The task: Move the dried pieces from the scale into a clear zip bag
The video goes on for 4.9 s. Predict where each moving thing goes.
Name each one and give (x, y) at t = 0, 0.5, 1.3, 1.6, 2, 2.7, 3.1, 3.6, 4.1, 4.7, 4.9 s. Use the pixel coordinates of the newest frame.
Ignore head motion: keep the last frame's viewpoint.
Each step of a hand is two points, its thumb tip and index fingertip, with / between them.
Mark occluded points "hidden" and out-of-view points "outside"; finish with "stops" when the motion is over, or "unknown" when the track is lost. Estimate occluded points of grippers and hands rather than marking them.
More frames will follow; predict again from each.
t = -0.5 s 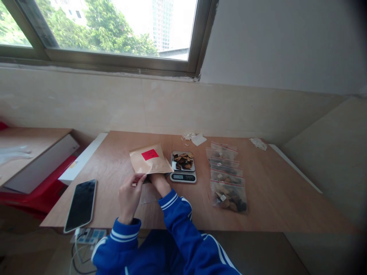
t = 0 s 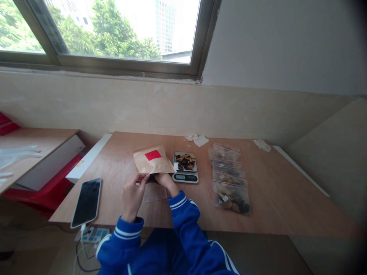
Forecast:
brown paper pouch with red label: (154, 161) (154, 162) (154, 160) (154, 159) (157, 155) (156, 144) stops
left hand: (148, 175)/(148, 177) (148, 175)/(148, 177) (147, 168)/(146, 169) (147, 168)/(146, 169) (149, 149)/(147, 151) (145, 146)/(140, 143) (162, 177)/(158, 182) (162, 180)/(160, 185) (161, 180)/(160, 185) (160, 178)/(159, 184) (159, 174)/(158, 179)
right hand: (152, 170)/(144, 167) (152, 177)/(147, 171) (196, 171)/(193, 170) (198, 169)/(195, 168) (204, 178)/(200, 175) (204, 185)/(198, 185) (204, 185)/(198, 185) (202, 181)/(198, 175) (194, 173)/(192, 166) (193, 174)/(192, 166) (197, 173)/(199, 164)

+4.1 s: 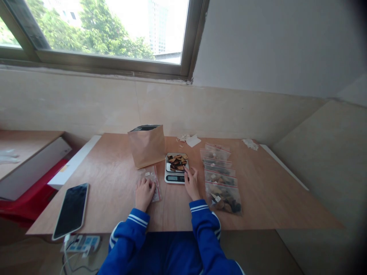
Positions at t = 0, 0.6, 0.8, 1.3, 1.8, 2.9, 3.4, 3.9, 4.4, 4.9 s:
clear zip bag: (148, 183) (148, 183) (148, 183) (147, 185) (151, 189) (153, 179) (158, 178) (162, 175) (161, 175) (156, 175)
bunch of dried brown pieces: (177, 162) (177, 162) (177, 162) (177, 162) (177, 162) (176, 161) (175, 161) (175, 161) (165, 169) (173, 162)
left hand: (153, 182)/(152, 187) (152, 180)/(150, 186) (150, 176)/(150, 181) (155, 183)/(154, 187) (157, 189)/(159, 193) (151, 172)/(150, 181) (156, 171)/(155, 180) (162, 169)/(161, 179) (162, 172)/(163, 177) (153, 172)/(154, 179)
right hand: (186, 173)/(184, 167) (185, 175)/(184, 167) (189, 174)/(191, 165) (172, 201)/(166, 198) (159, 188)/(156, 189) (176, 168)/(177, 155) (182, 163)/(178, 158) (181, 153)/(179, 152) (163, 162)/(162, 162) (172, 160)/(175, 152)

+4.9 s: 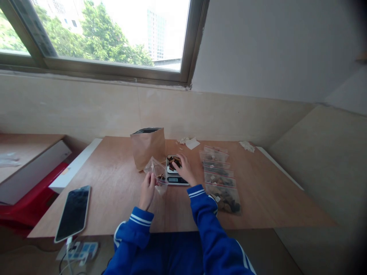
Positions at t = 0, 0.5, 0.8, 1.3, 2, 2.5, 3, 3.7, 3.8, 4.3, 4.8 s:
clear zip bag: (158, 176) (158, 177) (159, 177) (162, 178) (157, 177) (158, 178) (160, 180) (155, 181) (155, 181) (157, 182) (158, 187)
bunch of dried brown pieces: (174, 163) (175, 163) (175, 162) (168, 161) (157, 179) (158, 179) (160, 180) (154, 184) (154, 184) (156, 184) (158, 192)
left hand: (155, 173)/(155, 180) (155, 175)/(156, 181) (156, 175)/(157, 182) (158, 175)/(159, 182) (152, 174)/(155, 182) (153, 175)/(156, 182) (155, 176)/(157, 181) (150, 177)/(152, 185) (150, 178)/(152, 185) (152, 180)/(154, 187) (155, 185)/(157, 193)
right hand: (173, 162)/(176, 154) (174, 165)/(174, 160) (175, 161)/(175, 160) (167, 153)/(166, 153) (167, 163)/(167, 155) (172, 159)/(171, 160) (157, 164)/(153, 164) (194, 172)/(191, 170) (194, 171)/(192, 170) (164, 173)/(162, 168) (159, 192)/(161, 184)

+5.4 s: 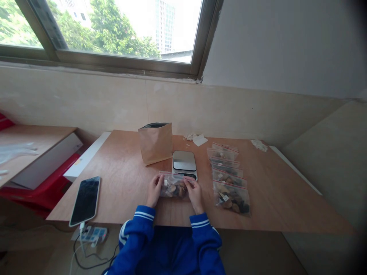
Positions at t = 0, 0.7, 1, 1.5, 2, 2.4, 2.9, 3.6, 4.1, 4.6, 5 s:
clear zip bag: (173, 186) (176, 187) (176, 188) (175, 188) (176, 187) (175, 189) (176, 190) (172, 191) (171, 191) stops
bunch of dried brown pieces: (174, 189) (177, 190) (176, 191) (176, 191) (176, 191) (176, 192) (176, 193) (172, 195) (171, 193) stops
right hand: (185, 180)/(182, 179) (195, 179)/(191, 178) (194, 179)/(192, 179) (193, 179)/(192, 178) (194, 179)/(192, 179) (190, 180)/(189, 181) (191, 181)/(190, 182) (168, 180)/(168, 180) (166, 179)/(165, 182) (163, 182)/(162, 182) (167, 181)/(166, 183)

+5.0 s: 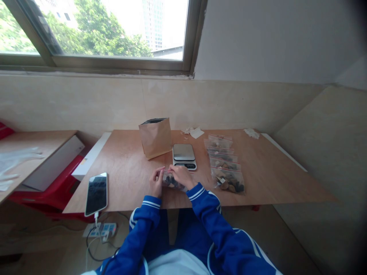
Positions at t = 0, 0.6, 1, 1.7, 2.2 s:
clear zip bag: (173, 179) (173, 180) (176, 179) (175, 180) (189, 175)
bunch of dried brown pieces: (173, 181) (175, 182) (176, 181) (177, 182) (191, 179)
right hand: (169, 171)/(169, 172) (173, 172)/(174, 174) (181, 171)/(180, 174) (187, 170)/(186, 173) (206, 162)/(203, 166)

